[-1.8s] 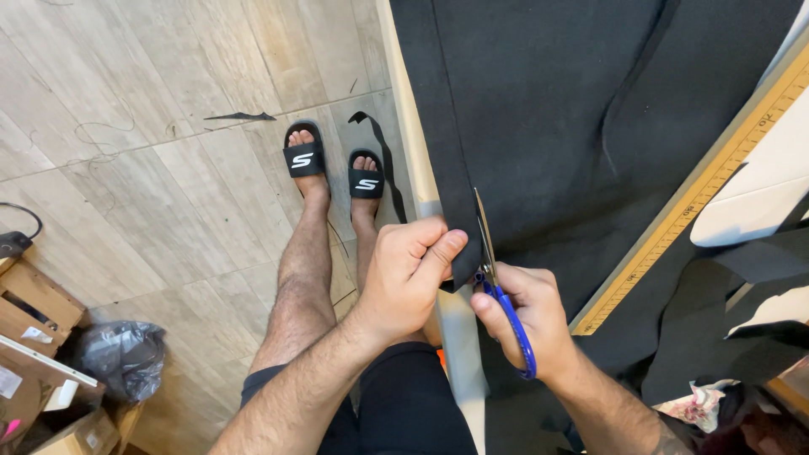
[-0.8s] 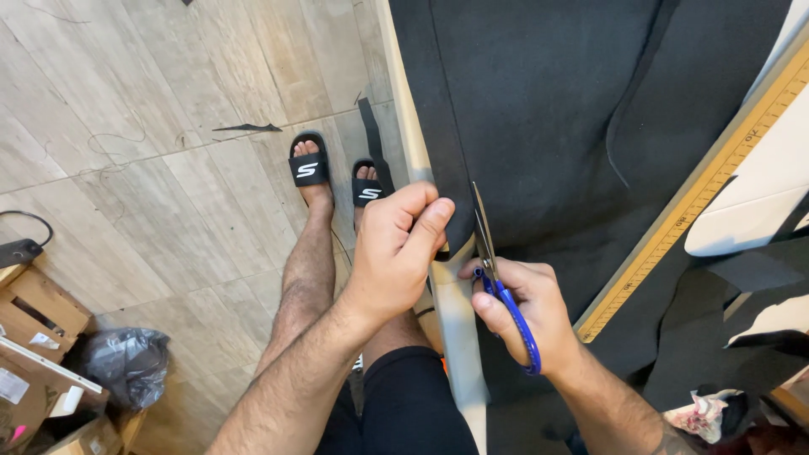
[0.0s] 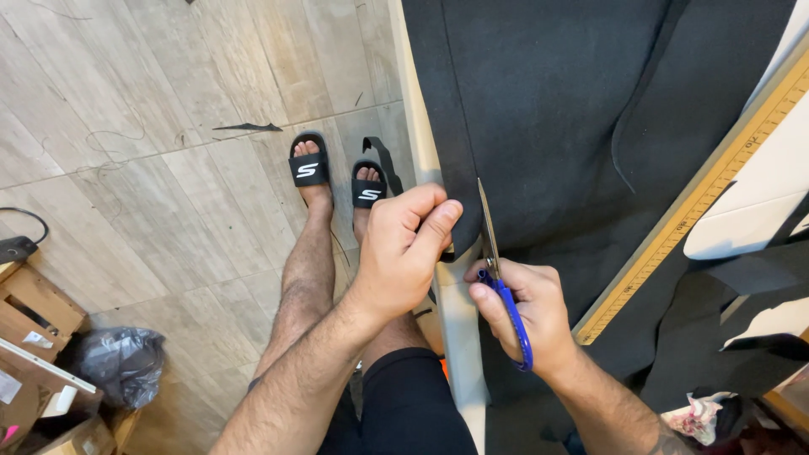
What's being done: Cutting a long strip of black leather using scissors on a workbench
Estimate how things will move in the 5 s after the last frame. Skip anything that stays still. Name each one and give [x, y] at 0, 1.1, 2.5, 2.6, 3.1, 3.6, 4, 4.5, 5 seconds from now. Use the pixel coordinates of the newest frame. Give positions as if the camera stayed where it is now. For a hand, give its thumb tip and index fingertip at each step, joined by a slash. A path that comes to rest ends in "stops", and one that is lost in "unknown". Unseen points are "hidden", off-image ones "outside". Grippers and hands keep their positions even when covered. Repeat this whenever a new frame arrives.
blue-handled scissors: [494, 269] [493, 247] [492, 237] [490, 238] [497, 225] [493, 222] [492, 209] stops
large black leather sheet: [541, 116] [542, 103] [541, 73] [539, 70] [543, 62] [543, 43] [542, 28] [540, 20] [543, 2]
left hand: [454, 195]/[449, 239] [455, 198]/[448, 242] [450, 154]/[440, 210] [450, 155]/[439, 210] [453, 164]/[445, 214] [458, 152]/[450, 182] [446, 124]/[436, 181] [444, 124]/[431, 185] [441, 87]/[432, 150]
right hand: [473, 279]/[465, 287] [472, 252]/[465, 274] [472, 245]/[460, 259] [472, 250]/[460, 262] [475, 238]/[464, 248] [473, 232]/[463, 248] [473, 228]/[460, 229] [467, 214]/[458, 228] [471, 217]/[459, 231]

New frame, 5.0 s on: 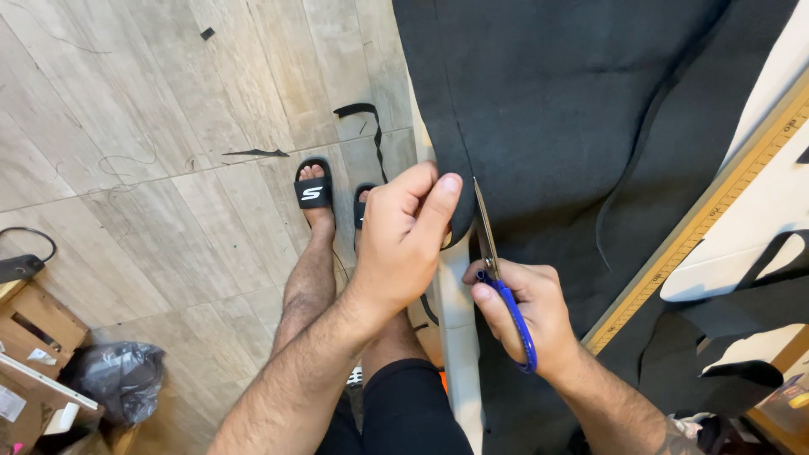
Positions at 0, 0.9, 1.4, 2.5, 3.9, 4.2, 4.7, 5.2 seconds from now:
blue-handled scissors: [493, 269] [490, 253] [486, 250] [491, 232] [490, 209] [485, 197] [486, 197] [482, 181]
large black leather sheet: [538, 120] [533, 105] [531, 100] [539, 84] [551, 37] [550, 33] [545, 25] [542, 23]
left hand: [453, 179]/[445, 228] [450, 187]/[432, 235] [447, 183]/[426, 230] [439, 138]/[437, 190] [433, 82]/[430, 144] [433, 93]/[429, 152] [431, 90]/[425, 153] [433, 98]/[426, 160]
right hand: [476, 281]/[465, 288] [471, 272]/[458, 267] [467, 267]/[463, 273] [471, 238]/[459, 254] [467, 227]/[456, 234] [466, 219]/[454, 224] [465, 206]/[455, 227] [458, 197]/[448, 215]

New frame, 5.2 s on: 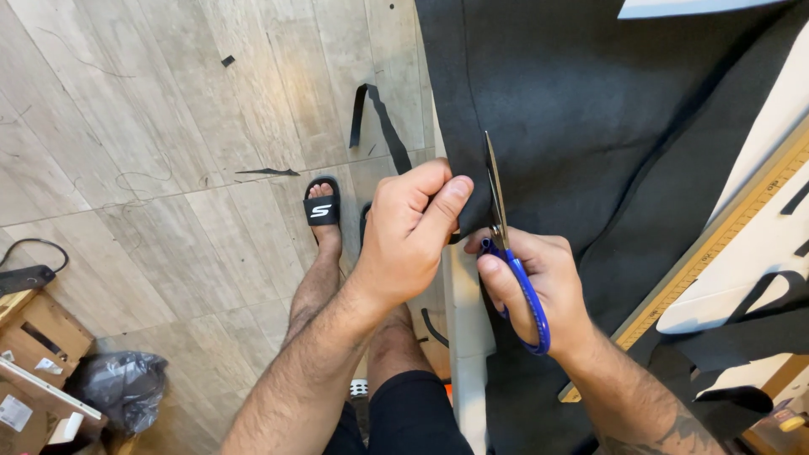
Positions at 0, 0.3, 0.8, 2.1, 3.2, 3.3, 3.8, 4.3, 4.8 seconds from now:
blue-handled scissors: [502, 240] [499, 239] [496, 237] [521, 230] [513, 231] [511, 229] [514, 218] [512, 197] [512, 200]
large black leather sheet: [560, 120] [561, 118] [553, 41] [574, 34] [561, 27] [561, 24] [561, 13] [565, 6] [564, 0]
left hand: [463, 172]/[455, 224] [461, 174]/[458, 219] [441, 131]/[439, 170] [488, 167]/[469, 80] [485, 170]/[446, 59] [483, 167]/[446, 57] [469, 115]/[446, 15] [474, 120]/[447, 16] [474, 120]/[449, 16]
right hand: [482, 255]/[470, 266] [481, 248]/[469, 266] [479, 250]/[467, 259] [507, 257]/[483, 251] [491, 236]/[478, 243] [490, 238]/[478, 247] [500, 241]/[474, 232] [496, 217]/[476, 215] [488, 214]/[480, 226]

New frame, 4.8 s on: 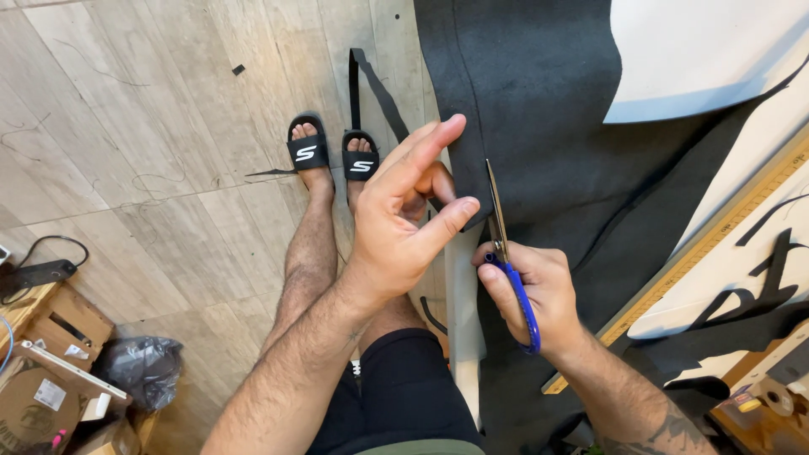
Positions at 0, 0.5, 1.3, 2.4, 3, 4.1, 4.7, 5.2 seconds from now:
blue-handled scissors: [502, 253] [499, 253] [500, 241] [493, 224] [491, 219] [489, 203] [489, 197] [491, 194]
large black leather sheet: [544, 120] [539, 107] [538, 102] [536, 80] [535, 62] [536, 19] [533, 17] [530, 18]
left hand: [473, 198]/[455, 124] [469, 161]/[450, 75] [477, 172]/[451, 78] [471, 156]/[447, 55] [472, 155]/[452, 48] [461, 131]/[443, 32] [465, 142]/[444, 39] [464, 146]/[444, 49]
right hand: [482, 267]/[476, 269] [484, 275]/[468, 261] [481, 255]/[470, 249] [480, 251]/[461, 236] [468, 234]/[457, 235] [471, 219]/[452, 219] [468, 216]/[451, 217] [466, 208]/[456, 222]

